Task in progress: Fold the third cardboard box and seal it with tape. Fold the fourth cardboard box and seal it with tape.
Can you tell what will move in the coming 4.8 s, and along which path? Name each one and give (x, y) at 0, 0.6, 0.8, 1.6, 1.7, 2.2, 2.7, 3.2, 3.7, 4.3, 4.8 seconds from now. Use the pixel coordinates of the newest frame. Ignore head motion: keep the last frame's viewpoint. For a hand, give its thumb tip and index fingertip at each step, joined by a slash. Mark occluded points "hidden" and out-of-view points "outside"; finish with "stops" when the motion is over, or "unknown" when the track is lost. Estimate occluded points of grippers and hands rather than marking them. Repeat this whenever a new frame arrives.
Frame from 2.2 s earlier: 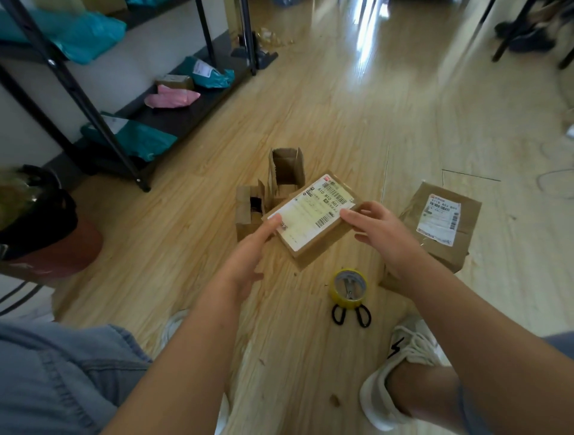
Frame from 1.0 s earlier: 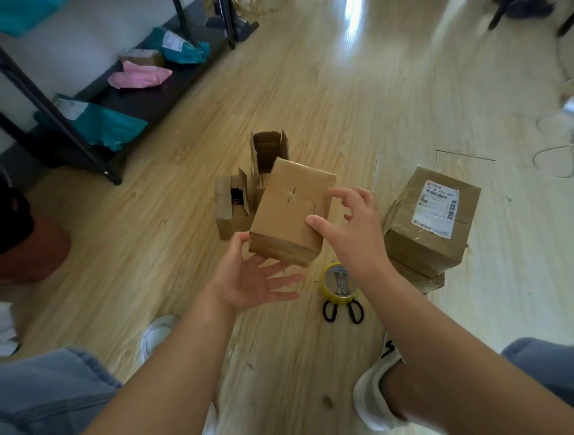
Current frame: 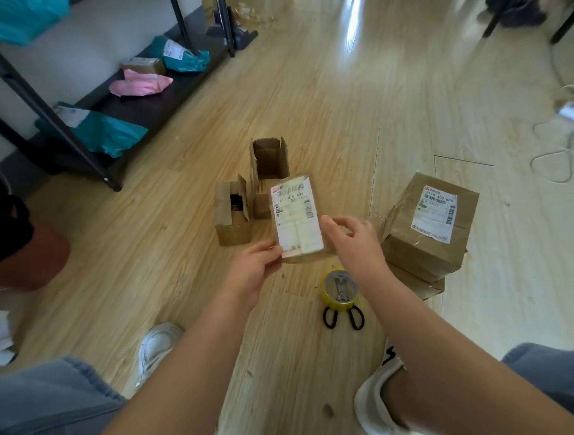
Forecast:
small sealed cardboard box with shipping label: (300, 219) (344, 198) (350, 204) stops
small cardboard box with creased flaps: (232, 212) (232, 212) (232, 212) (232, 212) (234, 208) (226, 219) (245, 218) (272, 219) (260, 225) (271, 217) (280, 223)
left hand: (282, 250)/(282, 239) (324, 211)/(322, 203) (332, 214)/(340, 209) (213, 211)/(215, 203) (216, 210)/(214, 202) (221, 228)/(211, 226) (241, 219)/(219, 221) (238, 218)/(241, 226) (244, 226)/(221, 229) (242, 231)/(232, 225) (232, 214)/(248, 217)
right hand: (324, 214)/(326, 217) (357, 210)/(360, 212) (362, 217)/(365, 215) (260, 201)/(268, 197) (246, 202)/(259, 201) (252, 218)/(246, 219) (282, 230)/(265, 232) (301, 238)/(290, 238) (273, 233)/(287, 224) (285, 227)/(302, 206) (295, 222)/(299, 205)

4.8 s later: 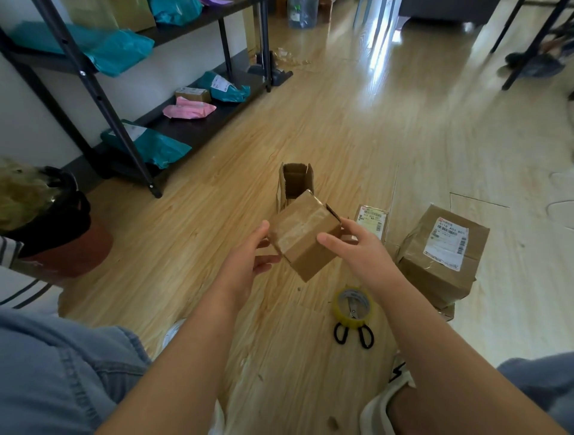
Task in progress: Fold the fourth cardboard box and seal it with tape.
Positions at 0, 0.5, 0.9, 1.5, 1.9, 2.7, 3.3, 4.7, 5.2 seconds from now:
small cardboard box with creased flaps: (306, 235) (302, 244) (299, 233) (299, 235) (296, 239) (295, 238) (296, 237) (286, 295) (289, 294)
left hand: (270, 221)/(281, 227) (280, 236)/(278, 241) (262, 227)/(275, 240) (284, 224)/(274, 228) (277, 222)/(268, 231) (282, 239)/(275, 222) (278, 232)/(277, 233) (285, 309)/(275, 279) (288, 306)/(281, 282)
right hand: (321, 233)/(325, 220) (343, 221)/(343, 207) (323, 228)/(332, 225) (324, 241)/(327, 234) (326, 250)/(318, 238) (330, 267)/(332, 256) (330, 238)/(323, 245) (303, 313)/(305, 293) (307, 313)/(310, 290)

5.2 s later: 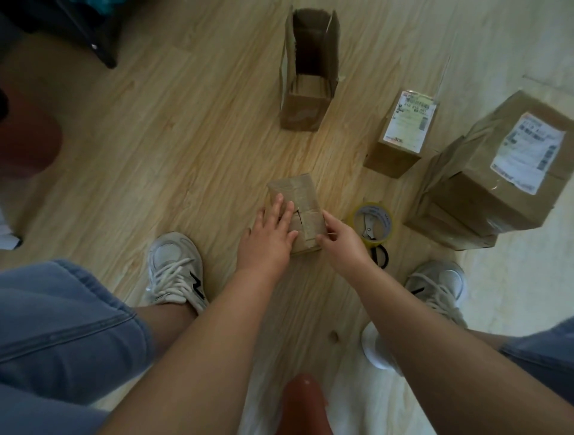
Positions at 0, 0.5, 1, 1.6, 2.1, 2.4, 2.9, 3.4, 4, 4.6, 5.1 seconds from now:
yellow roll of packing tape: (370, 224) (368, 224) (371, 216) (336, 209) (314, 235) (316, 242) (315, 254) (319, 273) (312, 250) (310, 246) (309, 245)
left hand: (294, 226)/(286, 196) (297, 228)/(288, 193) (296, 229)/(288, 194) (322, 199)/(307, 181) (296, 195)/(296, 201) (296, 190)/(294, 198) (285, 155)/(282, 161) (282, 145)/(281, 151) (294, 153)/(292, 156) (291, 164)/(289, 166) (284, 182)/(281, 183)
right hand: (317, 234)/(322, 206) (369, 243)/(365, 238) (382, 231)/(374, 212) (355, 223)/(337, 211) (315, 254)/(307, 250) (313, 243)/(317, 261) (313, 229)/(310, 259) (314, 237)/(322, 273) (311, 214)/(309, 241) (310, 211)/(305, 235) (306, 210)/(304, 236)

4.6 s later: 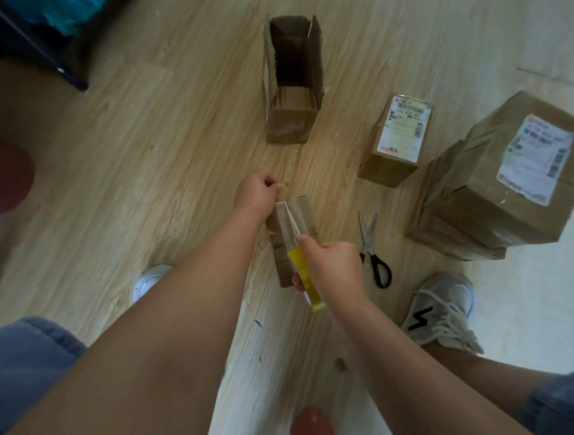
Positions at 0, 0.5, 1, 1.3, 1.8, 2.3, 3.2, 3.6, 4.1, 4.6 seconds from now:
small cardboard box with creased flaps: (292, 238) (290, 239) (291, 239) (289, 239) (292, 242) (296, 244) (287, 244) (290, 244) (290, 245) (285, 248)
yellow roll of packing tape: (306, 279) (305, 277) (307, 276) (305, 277) (306, 278) (324, 316) (319, 310) (320, 310) (320, 307) (316, 286)
left hand: (280, 183)/(279, 186) (274, 203)/(271, 204) (284, 183)/(286, 185) (287, 198)/(288, 210) (283, 197)/(279, 212) (283, 196)/(278, 216) (293, 244)/(285, 214) (294, 264)/(296, 232) (281, 269)/(315, 222) (264, 252)/(305, 210)
right hand: (304, 240)/(300, 268) (299, 239)/(299, 266) (303, 238)/(301, 265) (298, 236)/(295, 265) (298, 256)/(295, 276) (310, 279)/(318, 303) (306, 274)/(315, 297) (305, 274)/(313, 296) (304, 270)/(316, 294) (295, 291)/(303, 292)

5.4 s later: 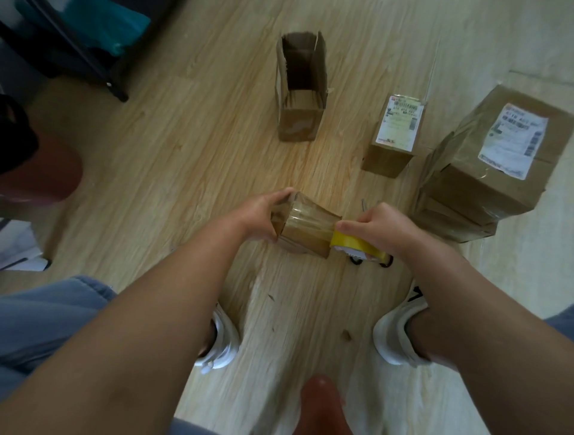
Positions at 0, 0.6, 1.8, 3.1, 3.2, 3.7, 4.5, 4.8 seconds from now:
small cardboard box with creased flaps: (303, 224) (299, 220) (288, 218) (298, 218) (295, 218) (289, 219) (296, 223) (291, 226)
yellow roll of packing tape: (358, 246) (343, 237) (340, 242) (319, 221) (315, 222) (331, 235) (354, 242) (349, 241)
left hand: (273, 243)/(291, 186) (270, 243)/(280, 185) (264, 228)/(285, 178) (299, 235)/(292, 171) (299, 241)/(290, 173) (269, 223)/(278, 174) (272, 233)/(272, 184) (269, 240)/(266, 191)
right hand: (337, 222)/(360, 243) (321, 211)/(354, 232) (322, 224)/(343, 244) (303, 215)/(312, 224) (299, 218)/(307, 227) (305, 223)/(339, 241) (327, 226)/(363, 241) (329, 224)/(358, 240)

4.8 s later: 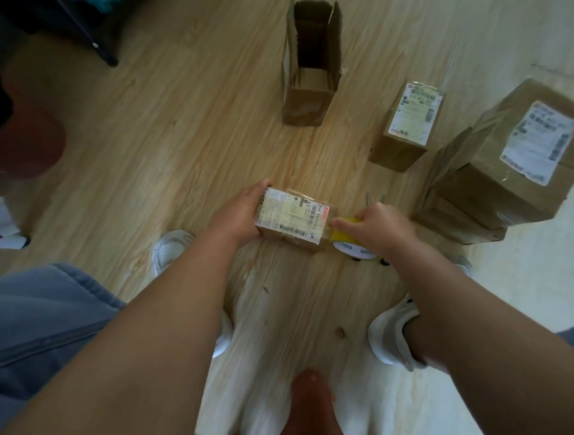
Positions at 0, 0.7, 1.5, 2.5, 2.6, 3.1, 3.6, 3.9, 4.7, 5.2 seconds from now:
small cardboard box with creased flaps: (292, 218) (290, 219) (286, 220) (304, 223) (299, 219) (299, 218) (293, 216) (284, 216) (279, 214) (277, 214)
yellow roll of packing tape: (353, 239) (347, 241) (343, 247) (314, 215) (334, 220) (356, 228) (345, 225) (332, 222) (320, 224) (332, 227)
left hand: (268, 231)/(267, 178) (298, 235)/(315, 189) (303, 242)/(319, 197) (291, 246)/(286, 179) (287, 246)/(280, 183) (281, 244)/(282, 182) (279, 241)/(276, 181) (272, 240)/(259, 180) (296, 231)/(308, 184) (292, 232)/(306, 185)
right hand: (333, 219)/(363, 237) (329, 220)/(352, 238) (332, 224)/(355, 247) (295, 198)/(332, 217) (305, 205)/(345, 224) (341, 207)/(366, 226) (328, 209)/(357, 226) (318, 205)/(343, 222) (314, 213)/(327, 229) (333, 222)/(336, 227)

